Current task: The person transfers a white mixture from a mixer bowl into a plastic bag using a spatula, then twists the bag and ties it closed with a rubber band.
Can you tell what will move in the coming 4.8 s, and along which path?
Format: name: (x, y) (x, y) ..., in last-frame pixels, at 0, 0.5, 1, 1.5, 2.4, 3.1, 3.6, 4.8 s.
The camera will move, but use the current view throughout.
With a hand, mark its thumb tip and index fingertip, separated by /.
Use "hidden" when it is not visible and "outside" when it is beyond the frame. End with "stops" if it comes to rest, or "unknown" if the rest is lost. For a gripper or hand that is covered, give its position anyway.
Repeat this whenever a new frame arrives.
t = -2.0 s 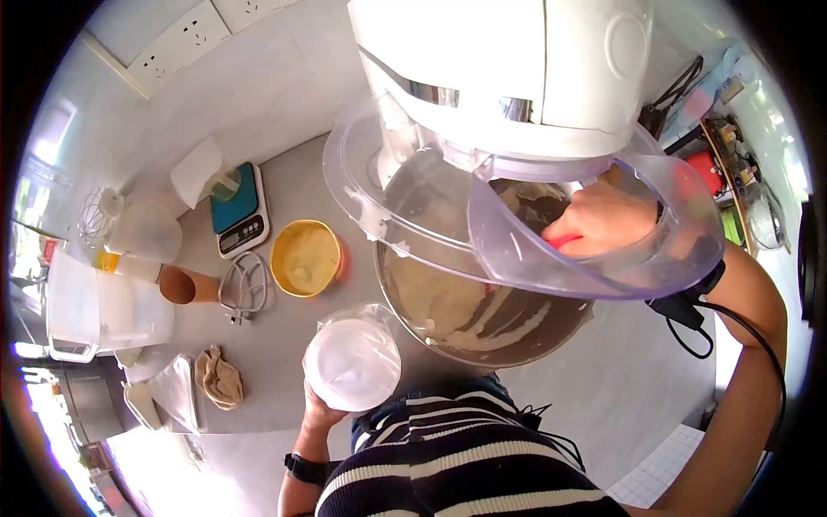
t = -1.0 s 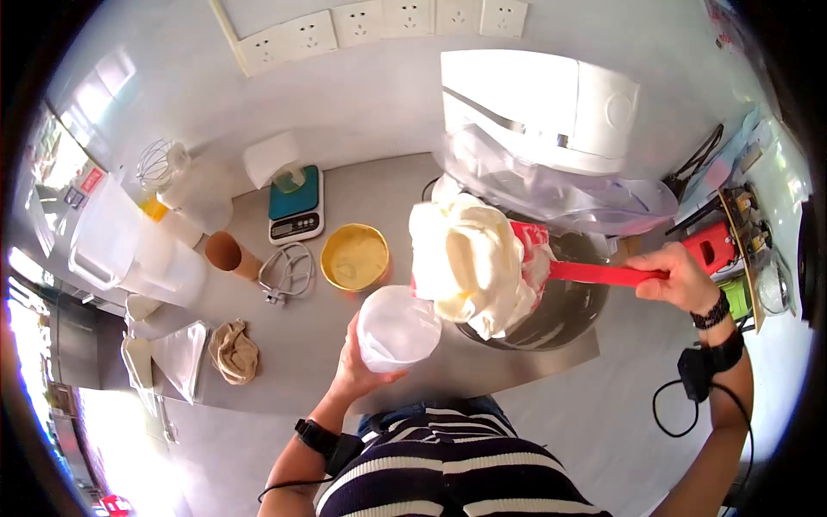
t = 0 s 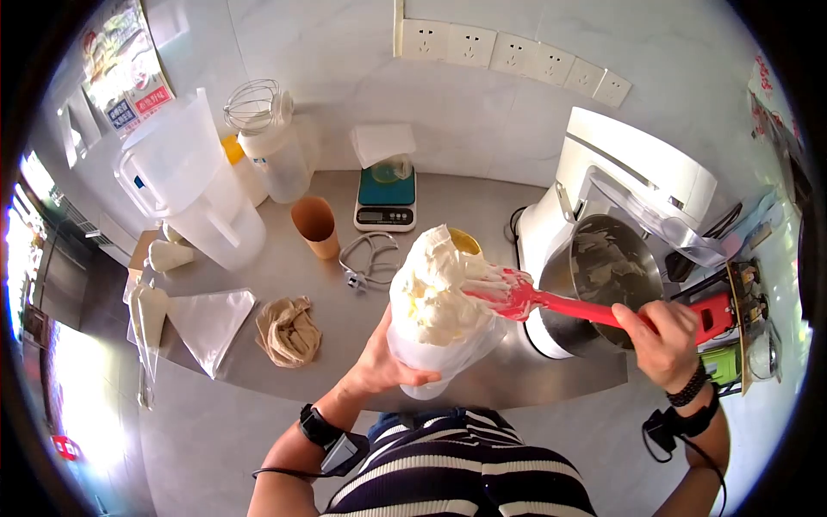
red spatula: (543, 300) (553, 329) (610, 269) (576, 279) (583, 265) (570, 277) (531, 311) (576, 343)
tall plastic cup lined with a clear bag: (437, 341) (453, 338) (451, 320) (465, 331) (451, 303) (457, 308) (465, 291) (476, 337)
left hand: (439, 381)/(421, 291) (456, 385)/(451, 296) (446, 366)/(435, 291) (456, 373)/(456, 286) (454, 348)/(420, 279) (453, 348)/(419, 272) (463, 334)/(431, 272) (440, 383)/(478, 310)
right hand: (638, 325)/(621, 306) (657, 316)/(638, 304) (726, 284)/(730, 261) (695, 289)/(677, 268) (712, 297)/(699, 265) (644, 338)/(642, 305) (603, 360)/(611, 343) (683, 353)/(670, 336)

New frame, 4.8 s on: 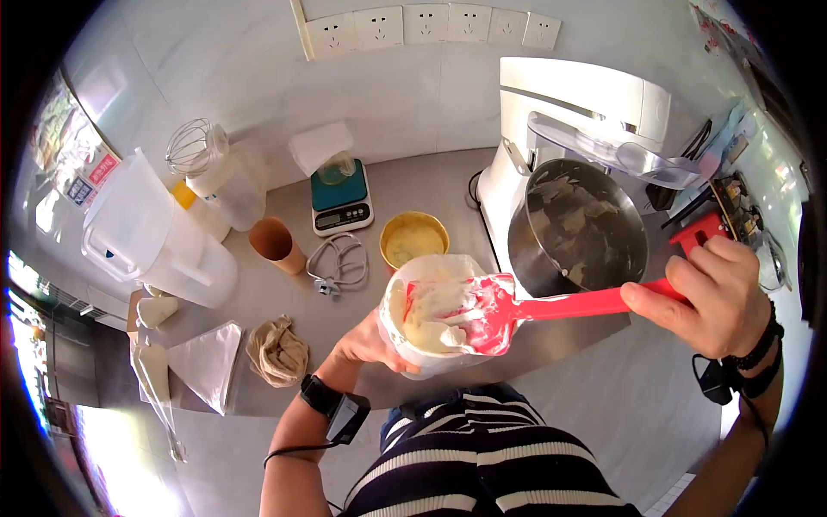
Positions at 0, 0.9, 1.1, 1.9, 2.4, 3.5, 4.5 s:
red spatula: (530, 309) (647, 227) (612, 217) (586, 236) (603, 240) (532, 277) (450, 271)
tall plastic cup lined with a clear bag: (435, 319) (452, 308) (449, 313) (472, 302) (474, 310) (410, 297) (392, 275)
left hand: (406, 375)/(435, 290) (451, 353)/(440, 306) (460, 358)/(438, 315) (491, 347)/(453, 295) (482, 355)/(454, 283) (428, 336)/(386, 265) (422, 303)/(356, 262)
right hand: (665, 297)/(642, 281) (700, 257)/(697, 244) (650, 223)/(650, 216) (632, 225)/(623, 219) (671, 265)/(672, 241) (666, 282)/(651, 268) (570, 322)/(547, 300)

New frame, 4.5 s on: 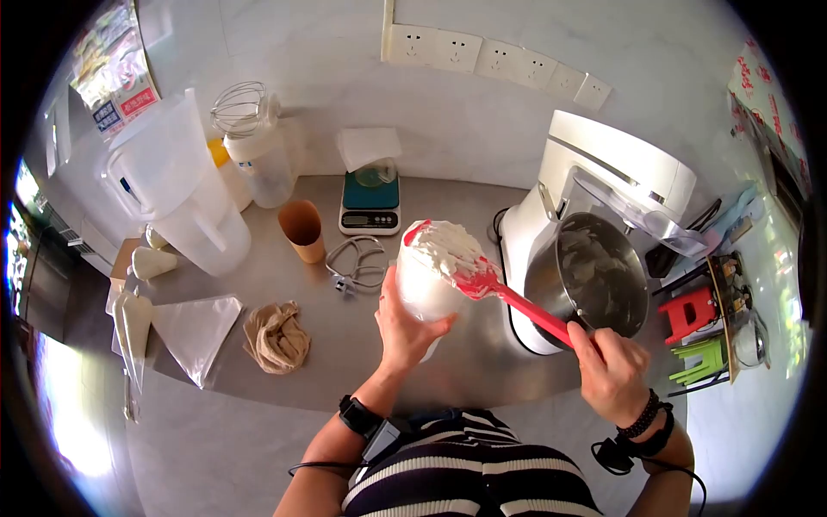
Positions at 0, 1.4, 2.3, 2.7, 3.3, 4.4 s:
red spatula: (498, 290) (643, 313) (602, 282) (601, 286) (616, 288) (546, 255)
tall plastic cup lined with a clear bag: (430, 284) (428, 291) (451, 328) (463, 323) (480, 325) (416, 306)
left hand: (452, 316)/(397, 265) (448, 333)/(406, 278) (482, 366)/(448, 340) (489, 363)/(455, 331) (495, 364)/(461, 308) (432, 364)/(409, 290)
right hand: (591, 349)/(578, 327) (689, 381)/(684, 372) (622, 279)/(625, 280) (632, 278)/(624, 279) (670, 311)/(666, 297) (611, 328)/(612, 303)

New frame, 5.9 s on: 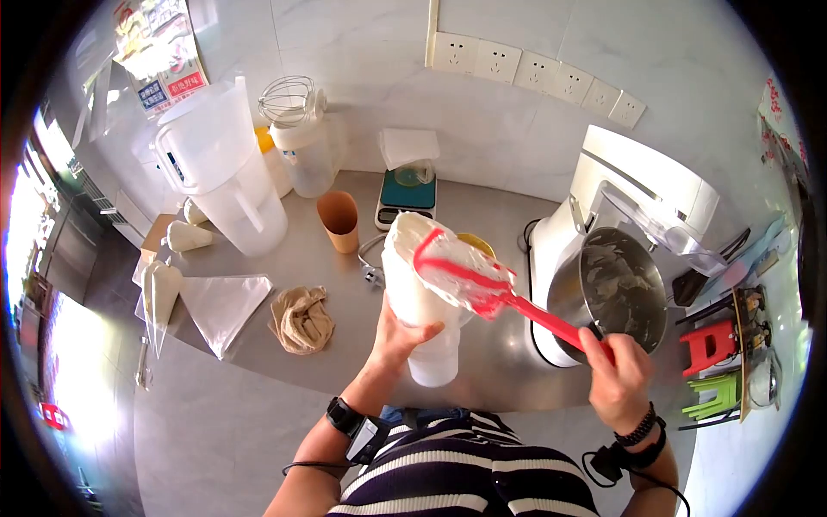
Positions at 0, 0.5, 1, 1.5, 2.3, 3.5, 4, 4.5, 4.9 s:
red spatula: (504, 296) (525, 263) (603, 347) (658, 277) (645, 301) (621, 326) (550, 296) (592, 271) (518, 278)
tall plastic cup lined with a clear bag: (424, 295) (456, 295) (432, 294) (474, 326) (464, 324) (499, 315) (482, 319) (456, 297) (456, 302)
left hand: (443, 328)/(419, 277) (466, 346)/(448, 285) (449, 335)/(440, 312) (488, 366)/(463, 325) (477, 363)/(466, 339) (508, 358)/(493, 309) (495, 364)/(485, 305) (465, 347)/(438, 279) (477, 342)/(454, 283)
right hand: (601, 355)/(589, 332) (577, 342)/(579, 317) (656, 403)/(662, 387) (697, 294)/(688, 279) (674, 325)/(667, 310) (667, 380)/(663, 359) (612, 360)/(608, 344) (653, 354)/(655, 334) (602, 354)/(588, 333)

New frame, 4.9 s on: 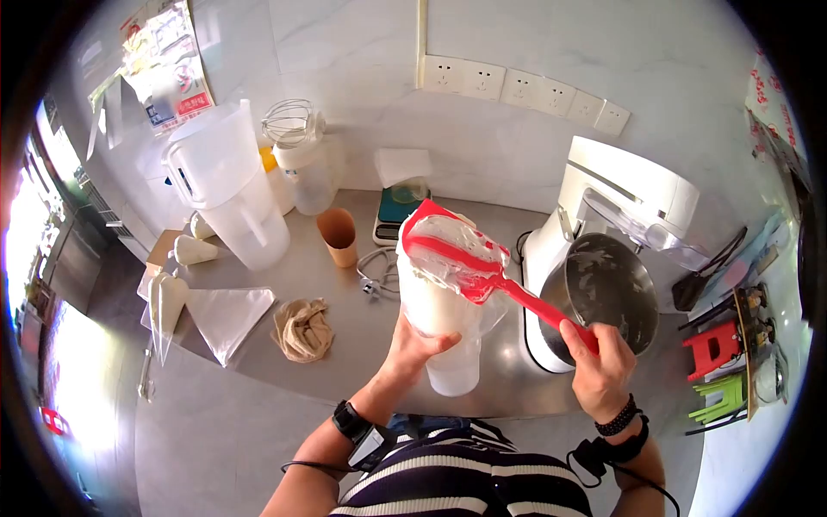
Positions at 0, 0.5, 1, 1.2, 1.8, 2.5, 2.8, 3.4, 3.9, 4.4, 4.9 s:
red spatula: (498, 279) (525, 269) (485, 305) (534, 363) (657, 290) (645, 273) (620, 262) (612, 257) (620, 292) (605, 285) (624, 277)
tall plastic cup lined with a clear bag: (442, 304) (428, 295) (425, 299) (410, 280) (449, 329) (444, 333) (446, 333) (446, 335) (454, 336) (451, 336) (443, 337)
left hand: (460, 338)/(441, 287) (449, 349)/(435, 295) (450, 330)/(428, 287) (439, 320)/(428, 300) (465, 367)/(445, 335) (470, 368)/(449, 349) (470, 366)/(450, 346) (471, 367)/(451, 349) (479, 363)/(460, 346) (476, 366)/(455, 349) (469, 370)/(448, 351)
right hand: (583, 349)/(566, 326) (567, 360)/(570, 331) (564, 373)/(552, 350) (608, 407)/(605, 387) (688, 324)/(685, 306) (686, 293)/(679, 280) (659, 273)/(651, 265) (656, 255)/(651, 251) (644, 284)/(640, 287) (633, 271)/(621, 271) (658, 276)/(653, 274)

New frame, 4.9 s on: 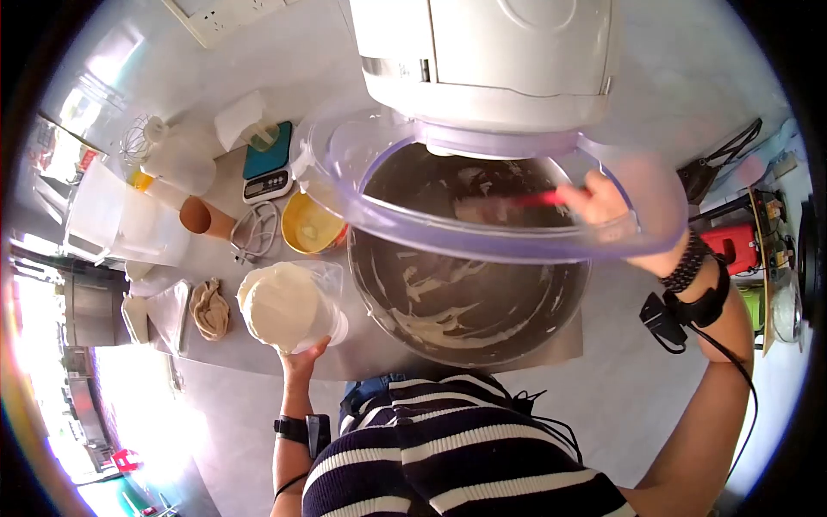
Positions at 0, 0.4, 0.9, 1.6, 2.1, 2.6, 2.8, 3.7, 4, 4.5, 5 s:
red spatula: (514, 203) (520, 226) (518, 219) (518, 287) (546, 273) (484, 318) (458, 350) (246, 243) (209, 270) (228, 330) (176, 250)
tall plastic cup lined with a clear bag: (291, 306) (291, 307) (297, 311) (311, 315) (308, 309) (301, 305) (306, 298) (249, 285) (203, 306) (189, 293) (182, 295)
left hand: (326, 339)/(303, 319) (325, 342)/(300, 317) (319, 347)/(310, 326) (314, 343)/(317, 319) (286, 366)/(294, 343) (286, 365)/(293, 344) (302, 353)/(305, 326) (259, 346)/(248, 269) (211, 360)/(212, 279) (200, 336)/(194, 276) (194, 355)/(198, 278)
right hand: (595, 197)/(585, 192) (577, 216)/(590, 202) (619, 268)/(603, 238) (573, 341)/(582, 330) (590, 308)/(588, 287) (538, 369)/(532, 369) (526, 412)/(512, 384) (325, 391)/(297, 362) (301, 377)/(252, 354) (305, 441)/(275, 419) (255, 369)/(222, 344)

